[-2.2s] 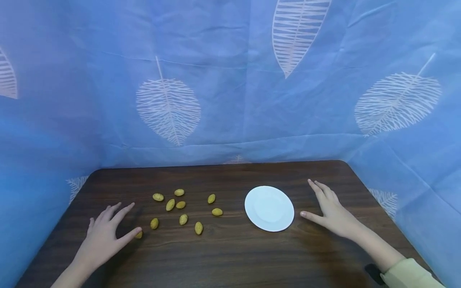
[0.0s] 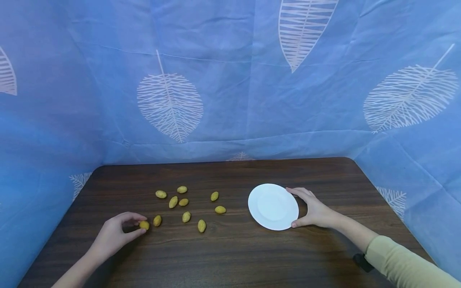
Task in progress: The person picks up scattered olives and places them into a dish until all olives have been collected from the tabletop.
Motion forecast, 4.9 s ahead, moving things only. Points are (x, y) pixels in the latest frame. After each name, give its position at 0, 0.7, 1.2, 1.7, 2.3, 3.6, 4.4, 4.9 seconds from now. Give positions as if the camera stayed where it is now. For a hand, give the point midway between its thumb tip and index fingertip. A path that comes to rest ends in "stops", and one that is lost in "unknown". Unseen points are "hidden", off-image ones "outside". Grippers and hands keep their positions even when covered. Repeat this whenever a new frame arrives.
yellow-green olive: (144, 226) (178, 209) (211, 204) (238, 203) (258, 207) (262, 212) stops
left hand: (152, 225) (185, 210) (218, 204) (246, 204) (265, 208) (269, 211) (242, 200) (232, 205)

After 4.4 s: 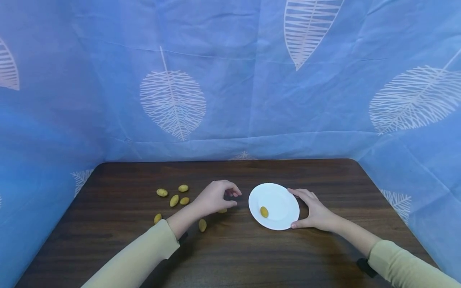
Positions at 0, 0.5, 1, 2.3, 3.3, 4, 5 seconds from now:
yellow-green olive: (223, 211) (223, 210) (222, 209) (239, 205) (258, 199) (262, 205) (260, 205)
left hand: (244, 200) (234, 205) (230, 210) (247, 205) (266, 202) (269, 206) (249, 191)

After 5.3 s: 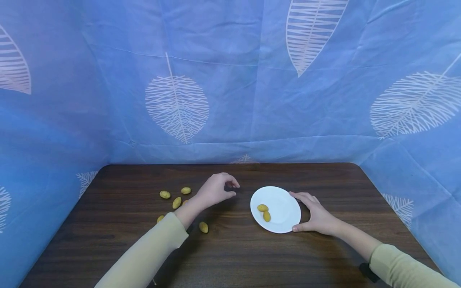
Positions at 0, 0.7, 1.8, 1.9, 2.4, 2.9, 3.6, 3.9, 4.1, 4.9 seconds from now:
yellow-green olive: hidden hidden (218, 195) (218, 195) (229, 193) (242, 190) (256, 195) (259, 198) (260, 199) (260, 201)
left hand: (242, 191) (228, 191) (226, 197) (226, 197) (236, 194) (250, 192) (264, 197) (267, 200) stops

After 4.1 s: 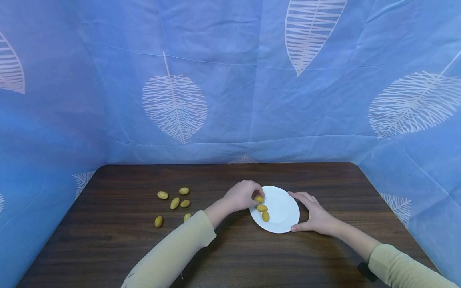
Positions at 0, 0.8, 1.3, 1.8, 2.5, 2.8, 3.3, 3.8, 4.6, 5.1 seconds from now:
yellow-green olive: (203, 229) (203, 229) (203, 229) (203, 229) (203, 229) (203, 229) (203, 228) (204, 228) (221, 221) (240, 213)
left hand: (266, 201) (267, 199) (258, 197) (242, 203) (218, 218) (213, 225) (212, 230) (212, 230) (229, 221) (248, 214)

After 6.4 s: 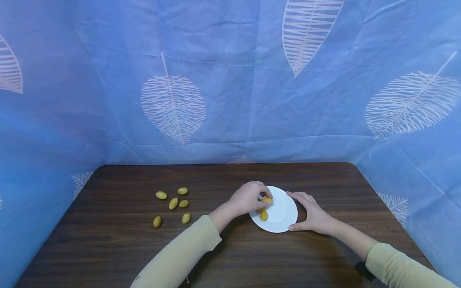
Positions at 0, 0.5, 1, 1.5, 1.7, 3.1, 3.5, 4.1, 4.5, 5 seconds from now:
yellow-green olive: (186, 218) (186, 218) (186, 218) (186, 218) (186, 218) (186, 218) (186, 218) (187, 218) (187, 218) (195, 214)
left hand: (275, 202) (276, 204) (276, 205) (273, 201) (270, 200) (207, 200) (197, 209) (196, 220) (196, 220) (203, 216)

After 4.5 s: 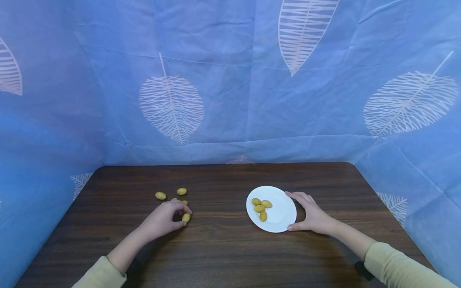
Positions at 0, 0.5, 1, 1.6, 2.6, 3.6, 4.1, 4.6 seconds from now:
yellow-green olive: (186, 218) (193, 214) (207, 210) (224, 208) (254, 206) (270, 213) (272, 217) (271, 219)
left hand: (194, 220) (202, 216) (214, 212) (232, 209) (262, 208) (279, 215) (280, 220) (279, 221)

